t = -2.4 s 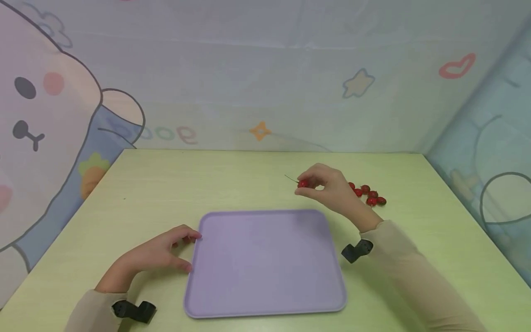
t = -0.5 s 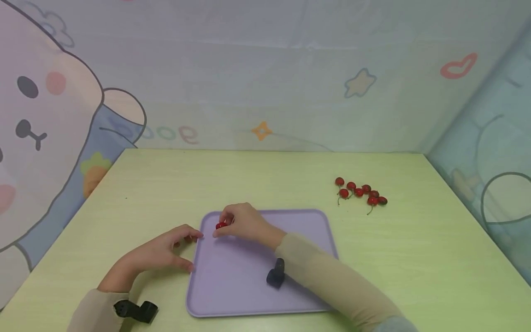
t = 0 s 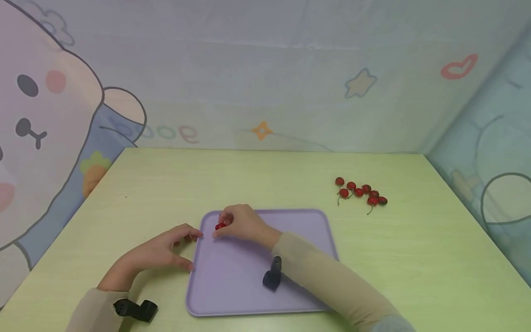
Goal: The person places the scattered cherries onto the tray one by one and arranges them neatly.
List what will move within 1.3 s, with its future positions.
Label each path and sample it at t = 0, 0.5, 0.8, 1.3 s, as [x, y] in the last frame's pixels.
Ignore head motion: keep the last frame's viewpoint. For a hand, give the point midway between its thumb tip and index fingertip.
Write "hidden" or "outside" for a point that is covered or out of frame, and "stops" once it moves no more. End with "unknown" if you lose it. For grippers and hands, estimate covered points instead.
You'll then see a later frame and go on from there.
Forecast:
right hand: [219, 227] [218, 228] [218, 228] [223, 215]

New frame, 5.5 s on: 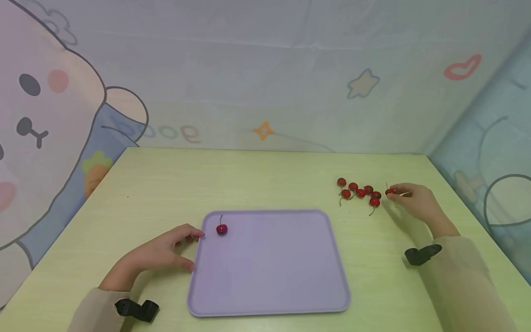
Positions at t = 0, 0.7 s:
red cherry with stem: [390, 192] [370, 174]
right hand: [378, 190] [360, 175]

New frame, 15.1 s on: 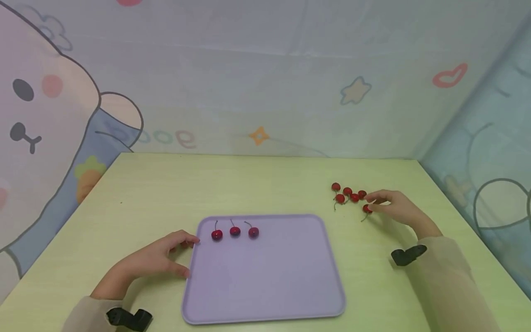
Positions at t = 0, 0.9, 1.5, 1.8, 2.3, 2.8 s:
red cherry with stem: [368, 208] [367, 209] [367, 209] [359, 205] [340, 199] [314, 202]
right hand: [358, 200] [357, 204] [355, 206] [348, 204] [330, 200] [305, 202]

